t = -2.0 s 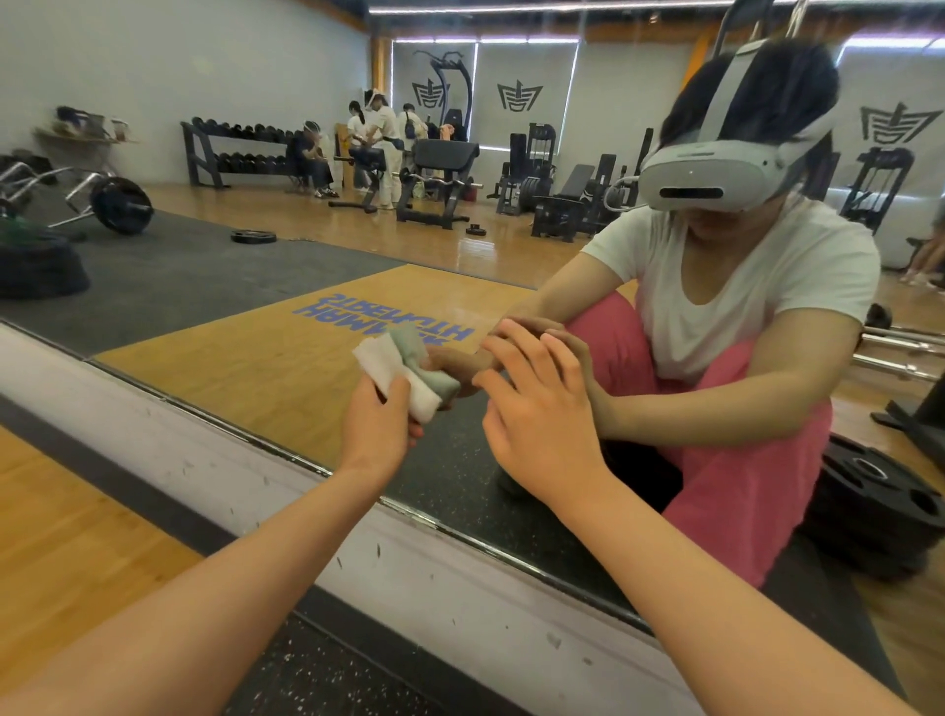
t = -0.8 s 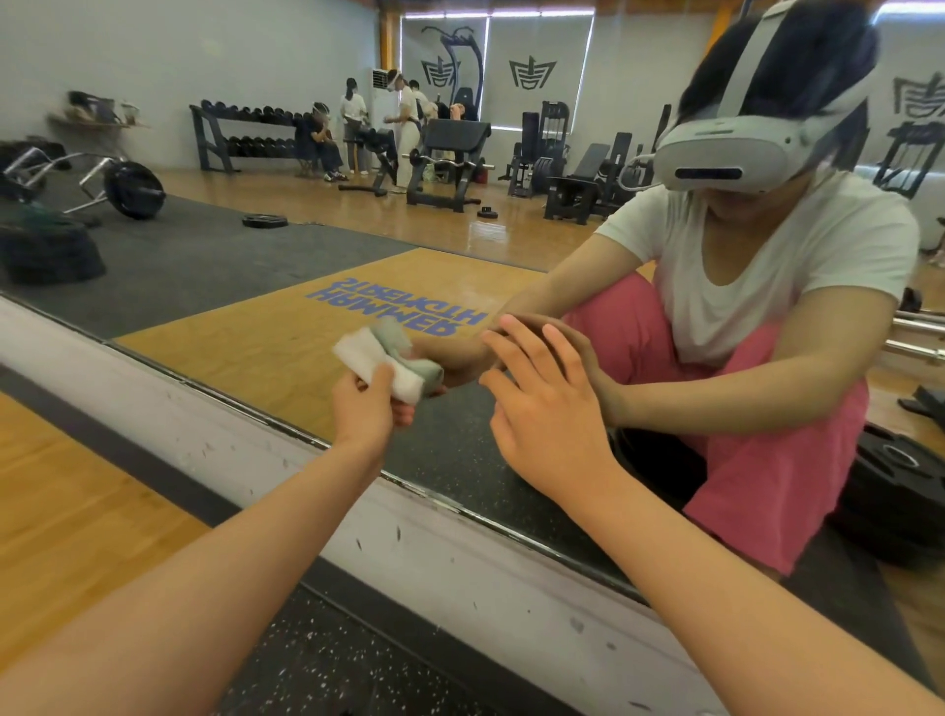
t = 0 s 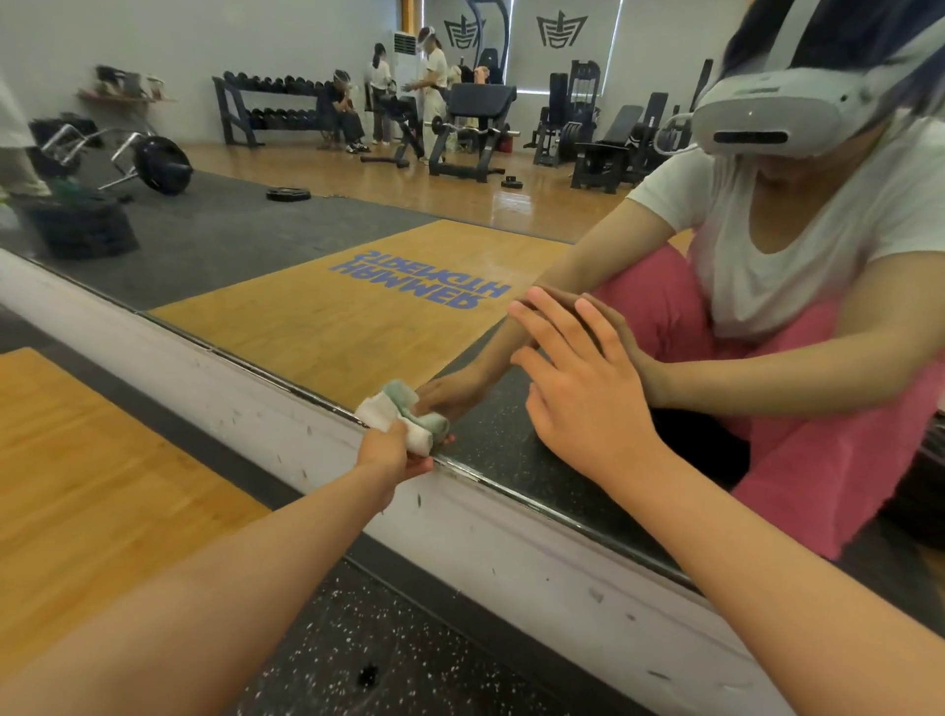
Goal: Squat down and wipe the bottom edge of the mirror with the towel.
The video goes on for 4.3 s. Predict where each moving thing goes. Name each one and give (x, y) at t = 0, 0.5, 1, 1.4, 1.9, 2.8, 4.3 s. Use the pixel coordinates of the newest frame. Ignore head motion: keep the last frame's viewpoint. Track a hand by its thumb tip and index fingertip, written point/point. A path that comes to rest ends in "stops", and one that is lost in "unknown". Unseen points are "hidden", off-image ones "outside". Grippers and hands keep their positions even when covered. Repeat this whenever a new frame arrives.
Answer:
folded white towel: (394, 422) (393, 407) (411, 338) (324, 364) (310, 461) (383, 401) (404, 286)
left hand: (401, 425)/(410, 424) (399, 409)/(407, 415) (417, 343)/(420, 341) (331, 370)/(336, 375) (312, 464)/(316, 463) (385, 408)/(393, 398) (407, 286)/(404, 287)
right hand: (541, 384)/(521, 350) (546, 398)/(530, 370) (561, 427)/(532, 373) (527, 419)/(490, 354) (441, 422)/(413, 377) (430, 356)/(426, 347) (544, 336)/(528, 310)

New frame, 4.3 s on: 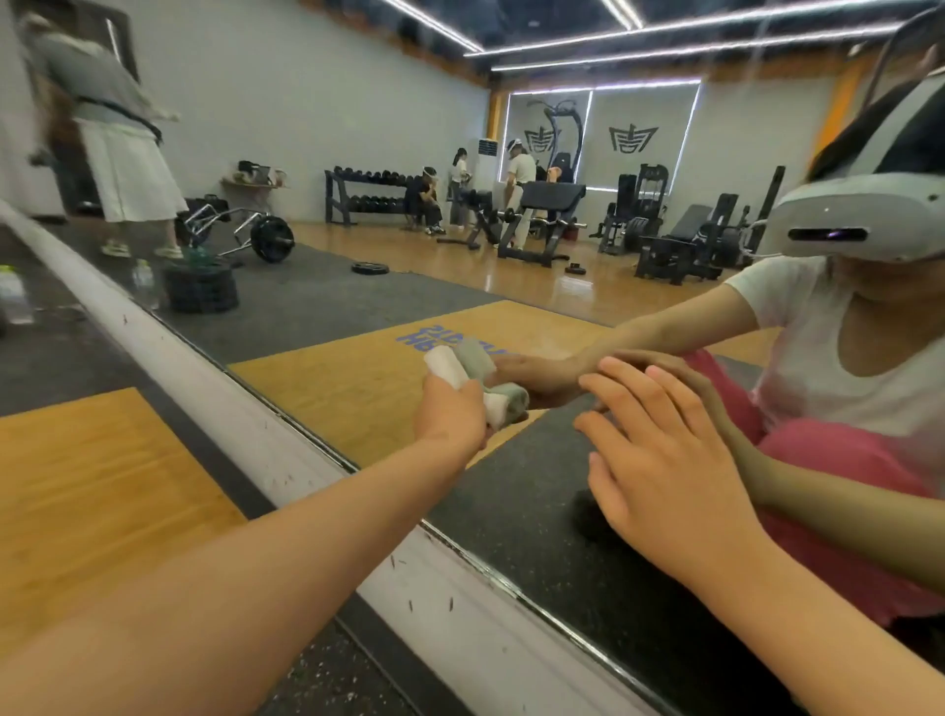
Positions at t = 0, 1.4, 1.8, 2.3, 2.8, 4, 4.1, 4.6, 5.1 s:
folded white towel: (464, 384) (470, 290) (435, 362) (409, 464) (396, 425) (354, 465) (349, 460) (343, 447) (370, 305)
left hand: (467, 386)/(463, 383) (387, 349)/(354, 315) (368, 374)/(352, 332) (371, 382)/(350, 329) (372, 377)/(351, 330) (353, 387)/(323, 351) stops
right hand: (601, 459)/(586, 428) (475, 304)/(479, 287) (455, 374)/(442, 358) (431, 488)/(415, 478) (423, 436)/(407, 426) (363, 501)/(353, 486) (361, 480)/(355, 471) (359, 450)/(353, 456) (388, 320)/(382, 303)

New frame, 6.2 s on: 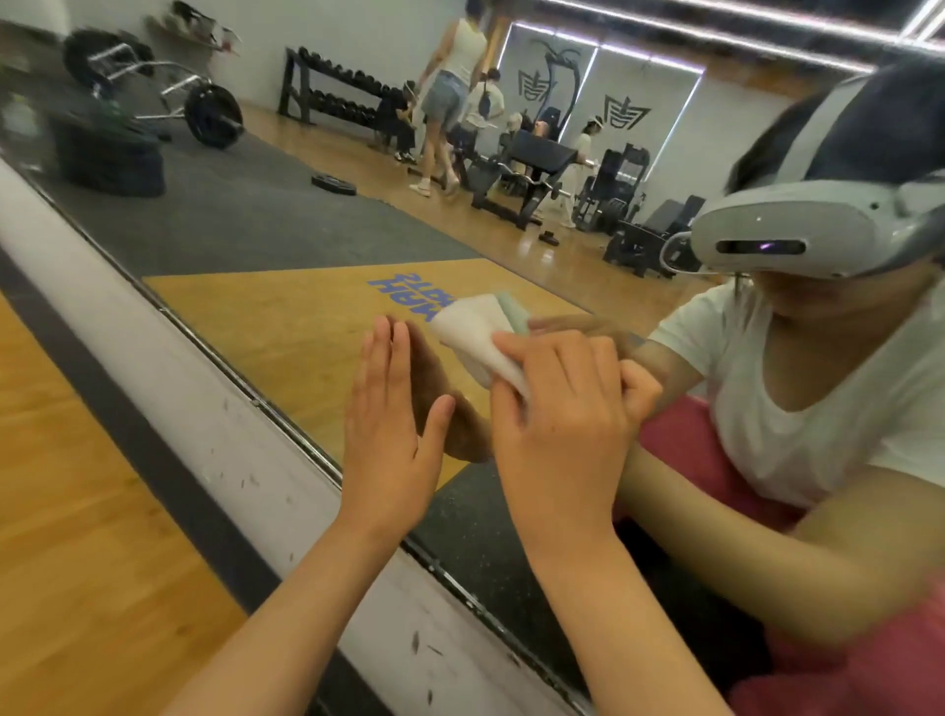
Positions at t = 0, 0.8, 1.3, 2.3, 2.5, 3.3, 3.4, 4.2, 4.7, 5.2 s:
folded white towel: (480, 338) (458, 240) (400, 319) (393, 334) (386, 337) (379, 505) (375, 522) (349, 439) (332, 465) (393, 302)
left hand: (444, 394)/(394, 324) (397, 287)/(359, 226) (387, 285)/(354, 222) (343, 289)/(327, 275) (388, 328)/(398, 360) (375, 483)/(355, 484) (375, 499)/(354, 500) (348, 428)/(341, 421) (333, 452)/(329, 456) (401, 290)/(398, 279)
right hand: (516, 364)/(505, 339) (508, 235)/(492, 239) (431, 299)/(435, 324) (434, 326)/(423, 350) (421, 326)/(419, 349) (485, 338)/(469, 323) (485, 340)/(469, 325) (486, 341)/(472, 340) (492, 335)/(464, 287) (490, 312)/(475, 285)

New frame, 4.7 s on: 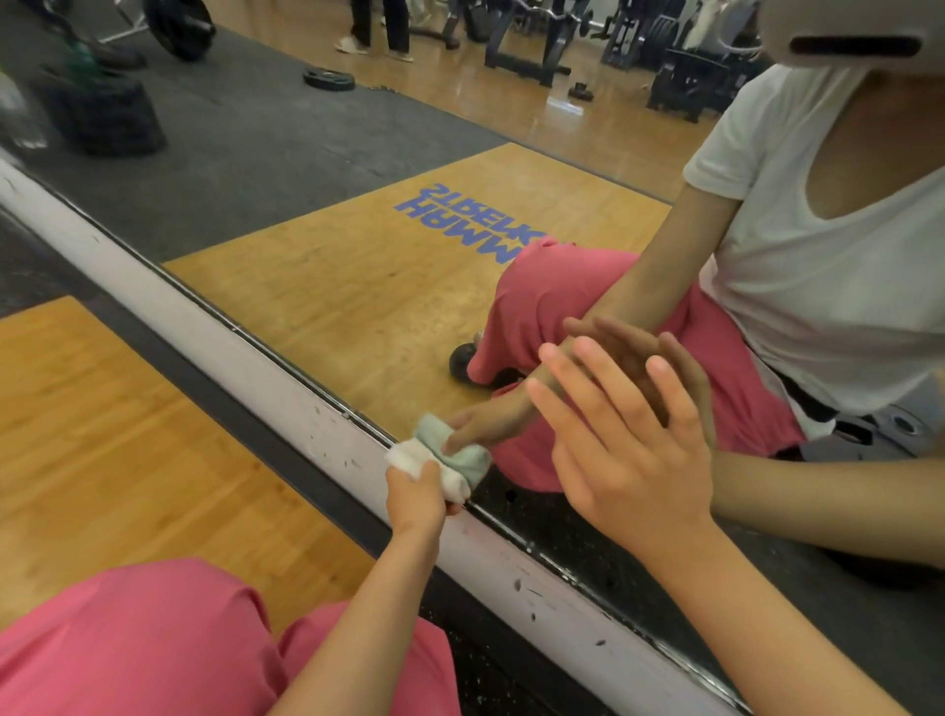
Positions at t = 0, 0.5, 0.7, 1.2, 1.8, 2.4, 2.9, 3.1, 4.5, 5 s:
folded white towel: (427, 469) (467, 359) (431, 401) (447, 261) (407, 338) (380, 396) (377, 342) (364, 409) (328, 266) (358, 378)
left hand: (426, 462)/(420, 458) (474, 348)/(467, 330) (434, 395)/(433, 383) (451, 265)/(444, 244) (408, 327)/(404, 323) (381, 391)/(374, 375) (377, 331)/(370, 314) (364, 399)/(356, 391) (324, 254)/(325, 253) (349, 370)/(350, 373)
right hand: (577, 407)/(543, 361) (574, 393)/(553, 353) (573, 392)/(549, 358) (534, 293)/(526, 287) (486, 328)/(470, 306) (445, 303)/(425, 260) (436, 298)/(422, 260) (441, 300)/(418, 260) stops

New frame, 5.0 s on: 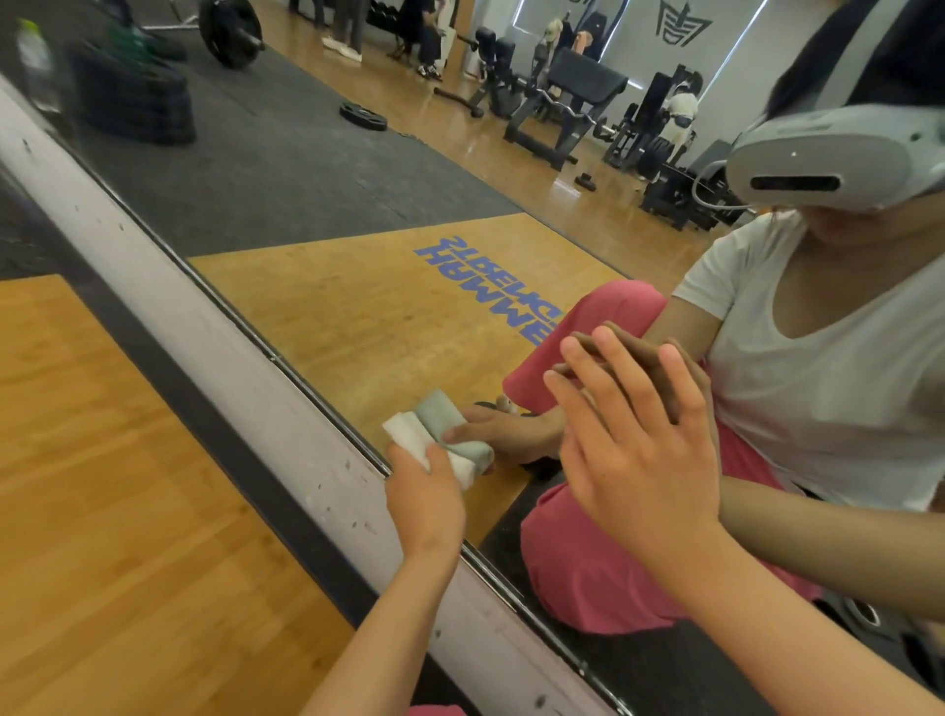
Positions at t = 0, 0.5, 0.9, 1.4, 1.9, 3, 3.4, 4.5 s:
folded white towel: (428, 449) (492, 397) (442, 394) (409, 364) (434, 350) (473, 324) (357, 419) (346, 399)
left hand: (423, 440)/(416, 439) (489, 386)/(481, 397) (440, 385)/(434, 393) (409, 357)/(403, 363) (426, 348)/(422, 357) (476, 322)/(465, 338) (355, 420)/(349, 423) (344, 400)/(332, 405)
right hand: (588, 404)/(567, 356) (583, 407)/(558, 360) (552, 367)/(530, 313) stops

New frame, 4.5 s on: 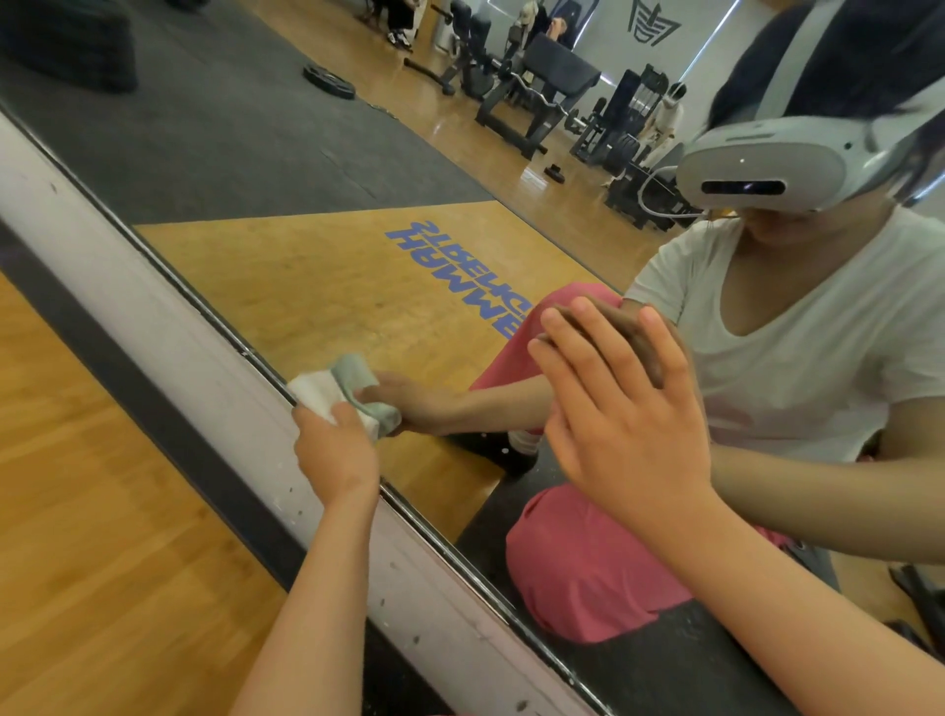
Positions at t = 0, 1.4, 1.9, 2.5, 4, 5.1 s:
folded white towel: (332, 403) (417, 250) (320, 375) (404, 289) (356, 231) (298, 296)
left hand: (331, 405)/(315, 408) (412, 254)/(404, 252) (319, 377)/(304, 377) (407, 284)/(397, 289) (363, 217)/(341, 197) (302, 285)/(292, 272)
right hand: (573, 382)/(552, 323) (540, 256)/(523, 215) (500, 249)/(481, 165) (475, 242)/(486, 176) (409, 221)/(400, 167) (416, 213)/(391, 162)

